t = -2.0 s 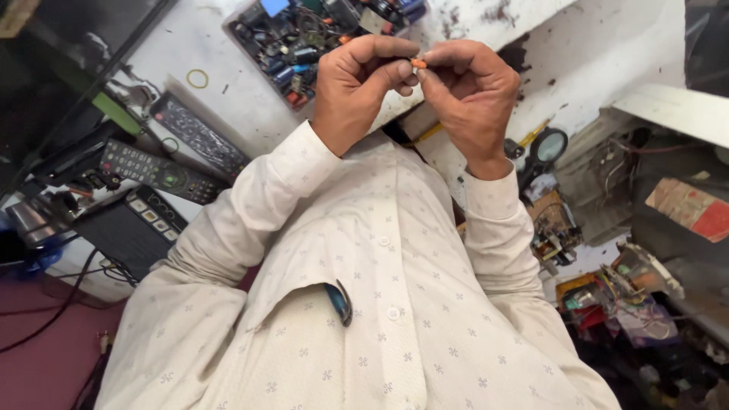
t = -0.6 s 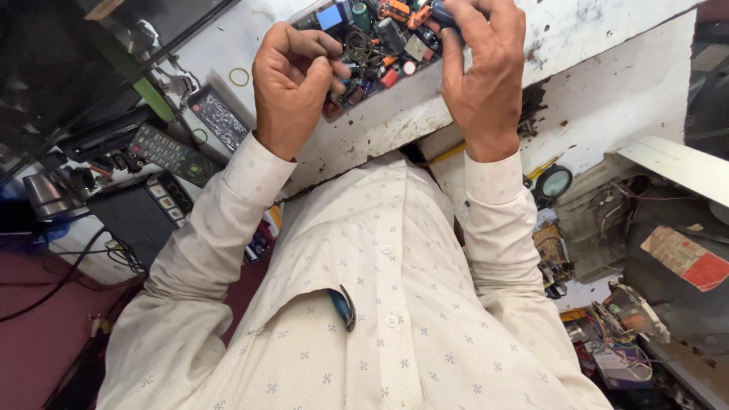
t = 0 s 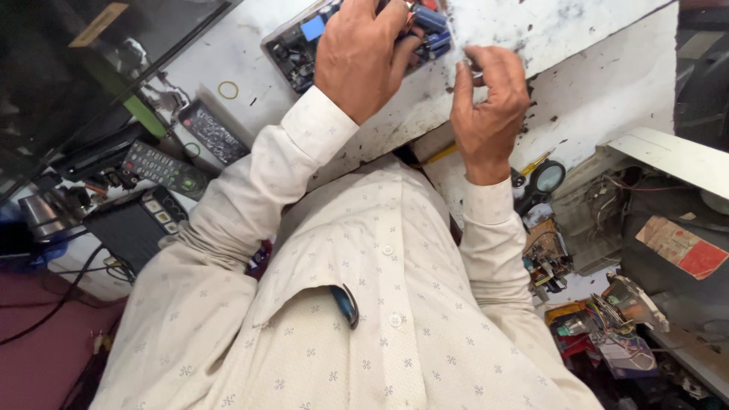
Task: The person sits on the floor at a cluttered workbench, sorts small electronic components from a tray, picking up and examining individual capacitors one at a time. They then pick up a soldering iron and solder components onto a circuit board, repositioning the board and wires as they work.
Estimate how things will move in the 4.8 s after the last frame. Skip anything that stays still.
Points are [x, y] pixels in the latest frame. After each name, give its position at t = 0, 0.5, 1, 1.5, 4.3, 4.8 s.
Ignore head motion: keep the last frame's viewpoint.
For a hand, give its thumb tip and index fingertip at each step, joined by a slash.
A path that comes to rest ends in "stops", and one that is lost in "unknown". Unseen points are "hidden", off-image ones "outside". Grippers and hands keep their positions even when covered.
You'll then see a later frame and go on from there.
clear plastic tray of components: [342, 43] [357, 61] [348, 68] [407, 149] [351, 76] [351, 76]
small orange capacitor: hidden [267, 59] [301, 74] [354, 156] [425, 43] hidden
left hand: [415, 35]/[405, 13] [266, 57]/[258, 54] [299, 84]/[297, 82] [350, 163]/[345, 157] [332, 15]/[321, 14] unknown
right hand: [463, 61]/[468, 43] [448, 24]/[451, 7] [443, 54]/[446, 33] [487, 155]/[491, 139] [429, 46]/[432, 35] [415, 34]/[421, 42]

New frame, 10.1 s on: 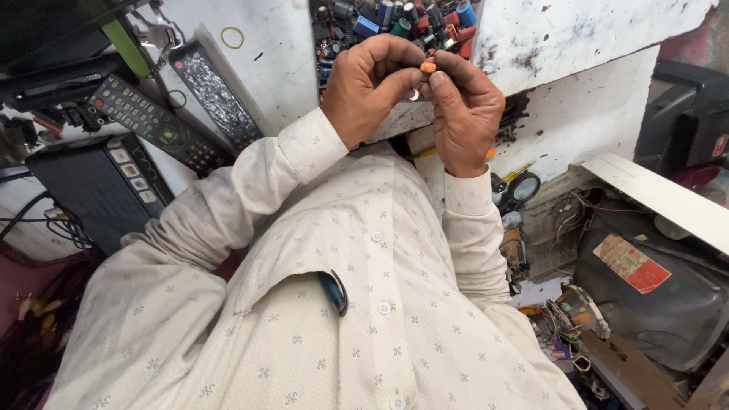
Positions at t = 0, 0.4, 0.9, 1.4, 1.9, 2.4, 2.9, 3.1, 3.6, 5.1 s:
small orange capacitor: [428, 67] [426, 66] [437, 94] hidden hidden hidden [559, 27] stops
small orange capacitor: hidden hidden hidden hidden hidden hidden [465, 61] [453, 66] [443, 66] hidden
left hand: [418, 74]/[422, 60] [417, 75]/[420, 60] [420, 101]/[427, 79] [372, 48]/[378, 34] [395, 67]/[424, 40] [386, 63]/[400, 40] [443, 71]/[452, 52] [442, 73]/[450, 60] [434, 69]/[440, 59] unknown
right hand: [440, 77]/[442, 54] [437, 76]/[439, 54] [449, 94]/[451, 83] [551, 27]/[560, 41] [445, 67]/[448, 57] [430, 57]/[443, 61] [485, 68]/[477, 56] [468, 71]/[465, 57] [454, 74]/[457, 58] [464, 35]/[465, 16]

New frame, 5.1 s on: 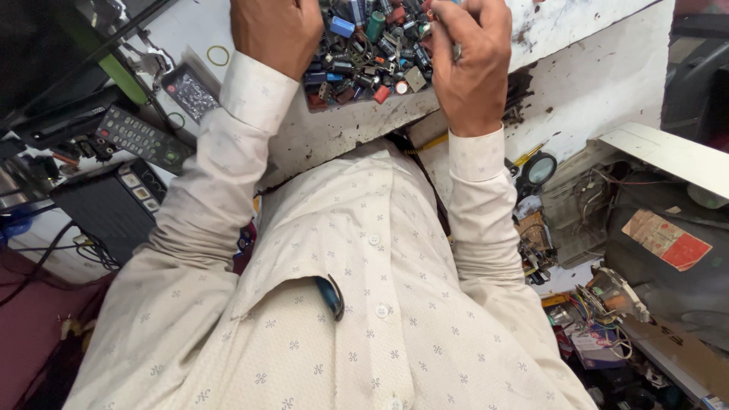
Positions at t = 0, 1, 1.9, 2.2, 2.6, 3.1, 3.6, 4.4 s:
small orange capacitor: hidden hidden hidden hidden hidden [452, 63] [436, 71] [428, 68]
right hand: [440, 23]/[437, 4] [440, 59]/[444, 44] [474, 67]/[476, 58] [436, 74]/[441, 64] [436, 67]/[437, 46] [458, 69]/[456, 50] [440, 78]/[443, 59] [433, 76]/[436, 55]

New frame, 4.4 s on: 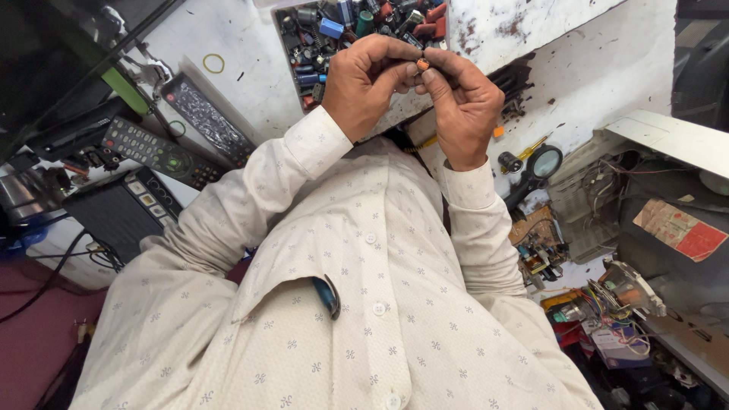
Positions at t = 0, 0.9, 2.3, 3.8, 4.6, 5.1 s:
left hand: [411, 64]/[416, 55] [414, 73]/[430, 50] [412, 64]/[419, 54] [364, 47]/[364, 29] [317, 29]/[315, 14] [322, 31]/[317, 15]
right hand: [428, 72]/[430, 51] [420, 74]/[434, 64] [433, 77]/[435, 59] outside outside/[506, 18] [428, 39]/[434, 27]

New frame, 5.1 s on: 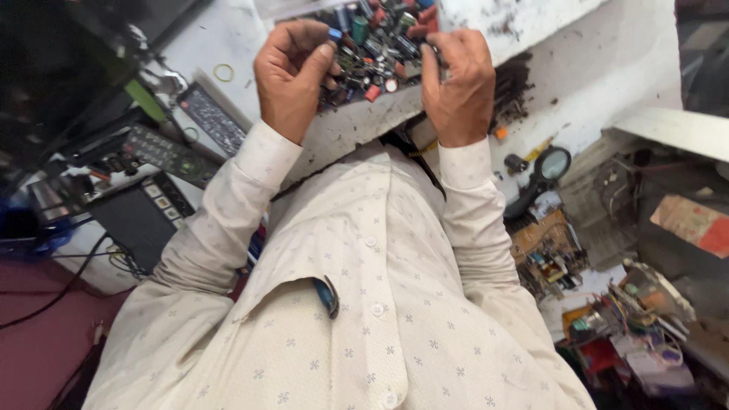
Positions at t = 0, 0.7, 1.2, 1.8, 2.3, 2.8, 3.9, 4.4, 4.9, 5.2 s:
dark cylindrical capacitor: hidden hidden hidden [427, 60] [420, 59] [421, 58] [401, 51] [446, 58] [504, 21] [501, 22]
left hand: [327, 50]/[322, 35] [337, 37]/[337, 23] [405, 54]/[416, 33] [411, 59]/[417, 52] [403, 58]/[409, 56] [404, 58]/[411, 56] [392, 77]/[394, 76] [387, 68]/[387, 66] [342, 50]/[340, 46] [338, 49]/[337, 47]
right hand: [427, 52]/[432, 39] [419, 41]/[418, 30] [438, 40]/[426, 49] [449, 66]/[437, 51] [433, 66]/[427, 52] [434, 67]/[428, 53] [404, 91]/[409, 58] [448, 65]/[456, 51] [498, 27]/[507, 16] [510, 27]/[522, 10]

